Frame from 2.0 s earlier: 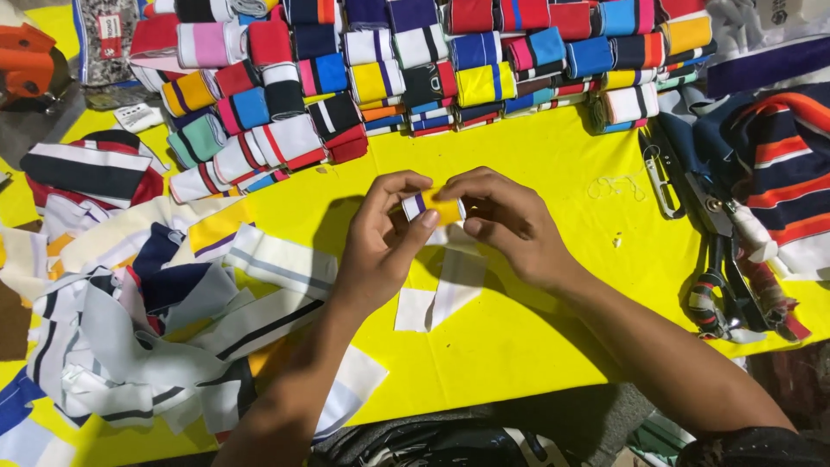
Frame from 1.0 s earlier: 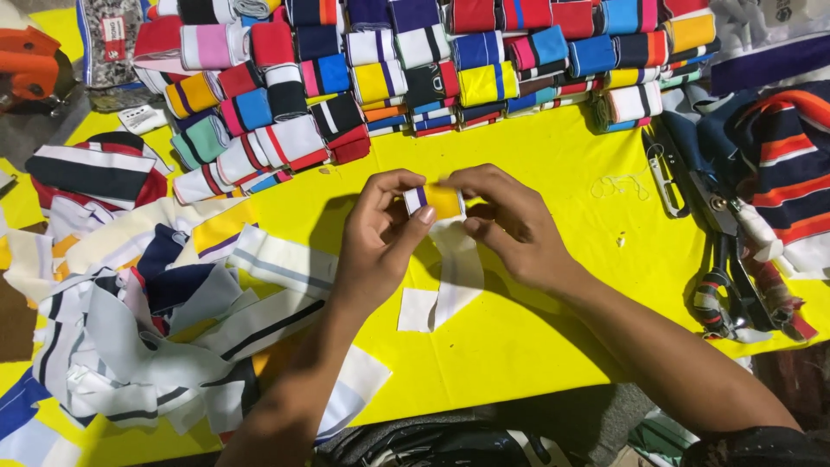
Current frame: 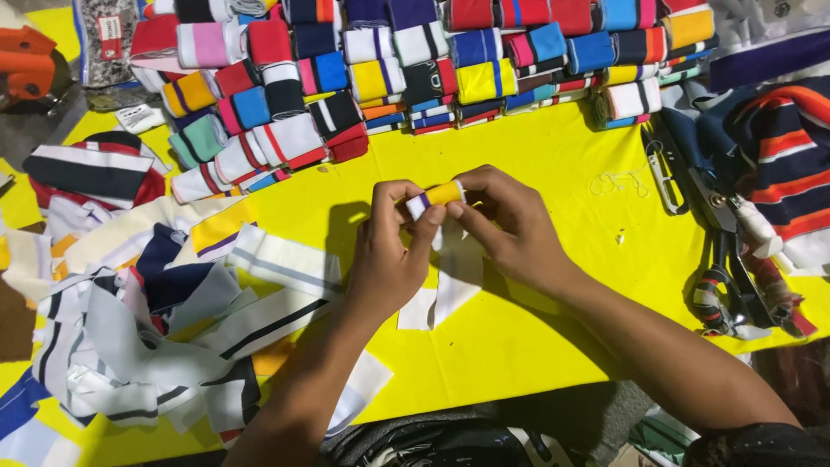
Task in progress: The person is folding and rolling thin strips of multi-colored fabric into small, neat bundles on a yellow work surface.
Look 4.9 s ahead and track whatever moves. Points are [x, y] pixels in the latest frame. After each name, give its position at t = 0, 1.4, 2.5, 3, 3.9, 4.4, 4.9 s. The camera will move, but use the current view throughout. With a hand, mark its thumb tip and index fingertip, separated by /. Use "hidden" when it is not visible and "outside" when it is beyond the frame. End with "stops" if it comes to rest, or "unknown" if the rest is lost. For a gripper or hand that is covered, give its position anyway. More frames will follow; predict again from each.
right hand: [456, 208]/[446, 189] [457, 211]/[439, 185] [451, 217]/[427, 185] [459, 212]/[448, 188] [458, 209]/[447, 186] [458, 207]/[443, 190] [463, 208]/[448, 183]

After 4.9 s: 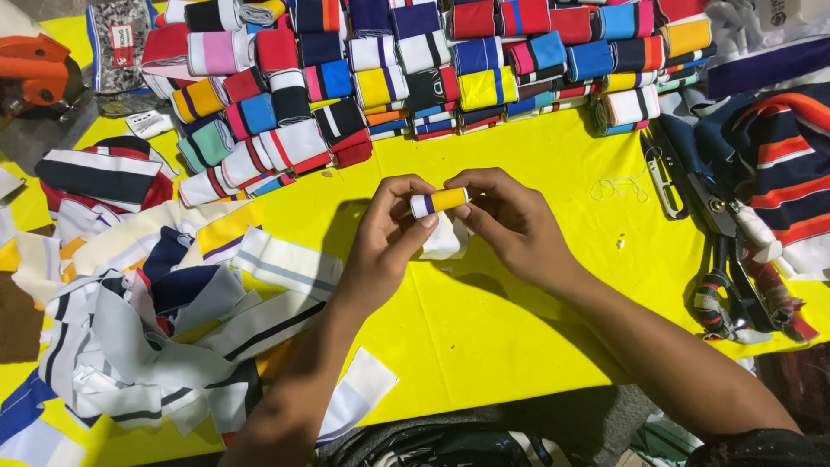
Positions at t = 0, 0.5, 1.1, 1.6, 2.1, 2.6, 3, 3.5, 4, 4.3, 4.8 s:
yellow and white fabric strip with purple stripe: [440, 202] [439, 205] [440, 203] [441, 204] [441, 213] [439, 201] [455, 191] [631, 94] [639, 104] [631, 106] [642, 104]
left hand: [434, 223]/[429, 193] [435, 221]/[427, 186] [437, 217]/[437, 209] [441, 212]/[444, 210] [432, 214]/[429, 195] [435, 214]/[431, 194] [431, 207]/[416, 186] [441, 223]/[441, 214] [441, 223]/[441, 215] [440, 222]/[441, 216] [387, 192]/[385, 173]
right hand: [463, 211]/[448, 187] [459, 212]/[445, 195] [459, 206]/[436, 191] [460, 217]/[444, 196] [462, 229]/[438, 194] [452, 219]/[460, 181] [472, 191]/[472, 183] [657, 90]/[651, 81] [655, 89]/[657, 85] [650, 86]/[667, 81] [433, 275]/[438, 264]

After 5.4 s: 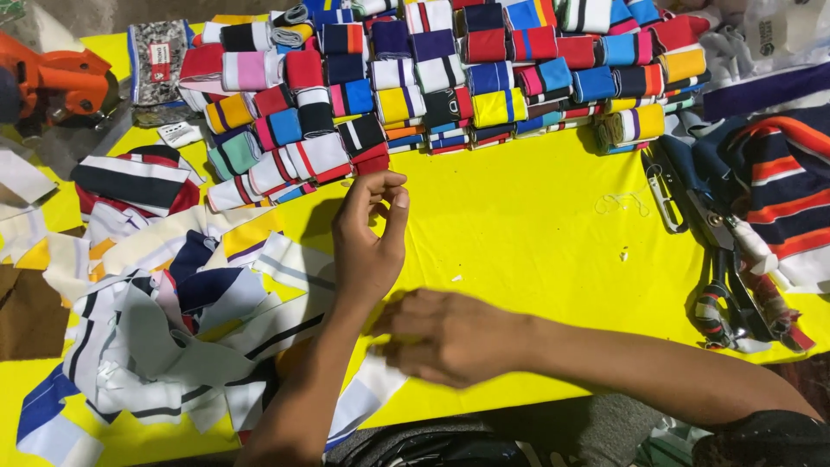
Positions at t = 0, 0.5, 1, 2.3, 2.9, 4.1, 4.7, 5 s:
blue and white fabric strip: [366, 393] [354, 404] [428, 311] [456, 255] [458, 248] [455, 242] [455, 228] [455, 228]
left hand: [405, 197]/[401, 181] [412, 196]/[409, 184] [439, 221]/[449, 233] [463, 242]/[463, 230] [473, 249]/[472, 233] [441, 229]/[455, 228] [459, 223]/[452, 197] [454, 224]/[453, 214]
right hand: [393, 371]/[377, 354] [388, 398]/[374, 389] [475, 218]/[482, 209] [485, 234]/[471, 220] [480, 234]/[461, 202] [482, 220]/[467, 219] [475, 224]/[469, 199] [477, 226]/[469, 211]

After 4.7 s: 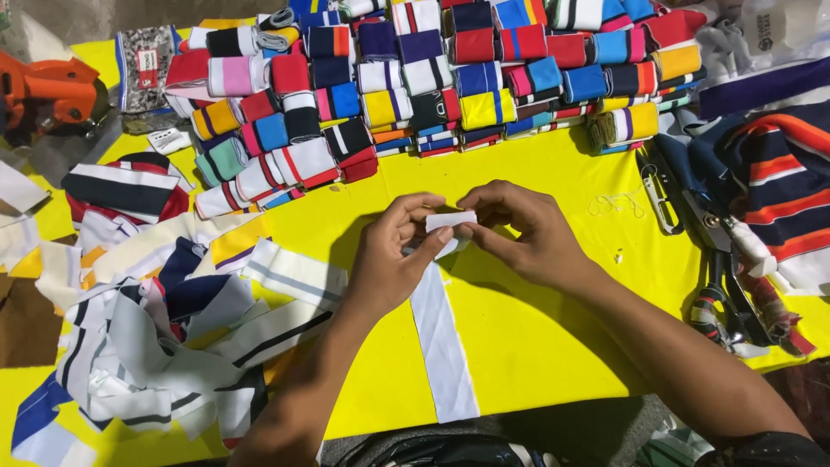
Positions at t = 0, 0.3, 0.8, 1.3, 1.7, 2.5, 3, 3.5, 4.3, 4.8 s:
blue and white fabric strip: [447, 233] [447, 233] [450, 232] [452, 226] [450, 238] [452, 228] [451, 223] [447, 215] [452, 236] [447, 218]
left hand: [449, 230]/[442, 203] [444, 231]/[444, 220] [444, 231]/[443, 219] [440, 224]/[440, 213] [438, 224]/[445, 217] [442, 223]/[442, 213] [437, 224]/[441, 216] [442, 219]/[439, 217] [435, 236]/[446, 225] [446, 231]/[439, 206]
right hand: [466, 230]/[460, 205] [468, 232]/[460, 217] [470, 226]/[461, 214] [468, 227]/[461, 208] [461, 233]/[455, 218] [463, 235]/[456, 222] [464, 236]/[456, 222] [464, 231]/[454, 221] [483, 220]/[461, 217] [464, 235]/[452, 218]

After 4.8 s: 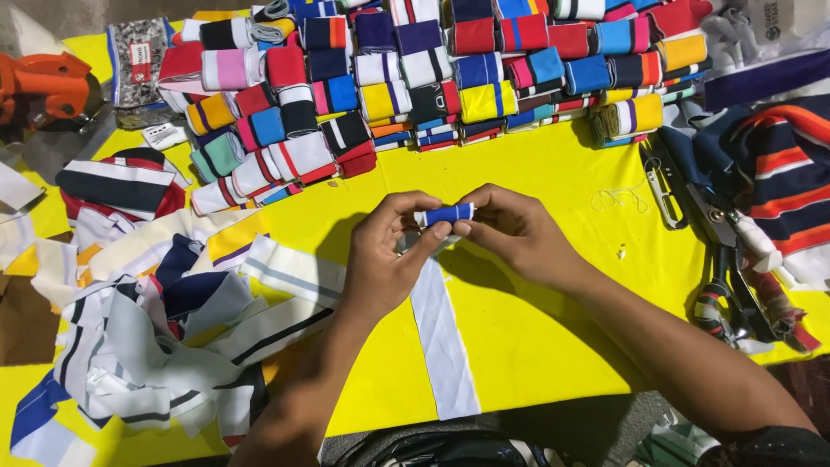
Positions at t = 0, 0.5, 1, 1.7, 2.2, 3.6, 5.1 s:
left hand: [443, 228]/[436, 204] [440, 230]/[434, 212] [429, 229]/[436, 216] [439, 230]/[437, 209] [438, 229]/[435, 215] [436, 231]/[427, 191] [416, 220]/[433, 206]
right hand: [462, 232]/[450, 215] [465, 235]/[452, 219] [471, 226]/[452, 213] [455, 239]/[446, 221] [466, 233]/[453, 211] [462, 233]/[451, 216] [488, 217]/[458, 210]

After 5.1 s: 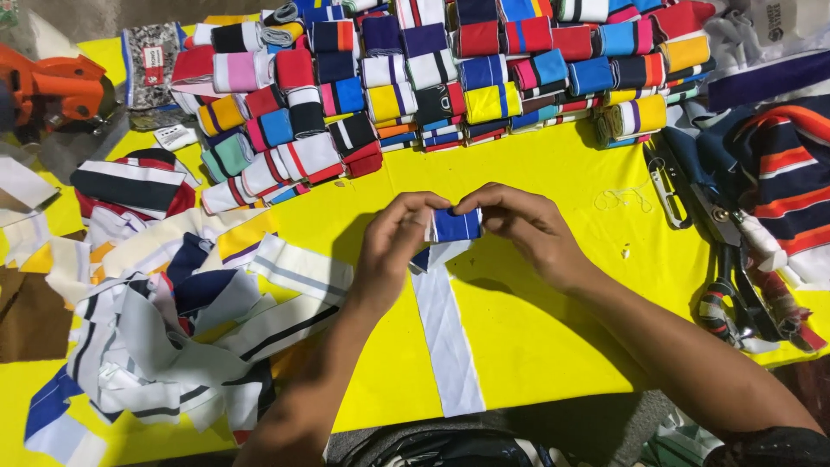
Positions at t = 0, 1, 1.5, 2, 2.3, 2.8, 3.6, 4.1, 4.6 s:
blue and white fabric strip: [454, 226] [450, 229] [445, 215] [446, 214] [442, 212] [452, 214] [450, 213] [453, 213] [456, 220]
left hand: [424, 219]/[440, 205] [416, 214]/[439, 212] [455, 227]/[442, 206] [439, 218]/[444, 212] [432, 214]/[438, 210] [441, 223]/[440, 212] [442, 220]/[431, 191] [449, 223]/[445, 210] [450, 227]/[448, 213]
right hand: [494, 217]/[464, 209] [479, 224]/[464, 213] [468, 226]/[464, 202] [472, 219]/[464, 202] [463, 231]/[450, 225] [467, 230]/[459, 211] [467, 227]/[456, 210] [471, 228]/[453, 205] [483, 217]/[462, 193]

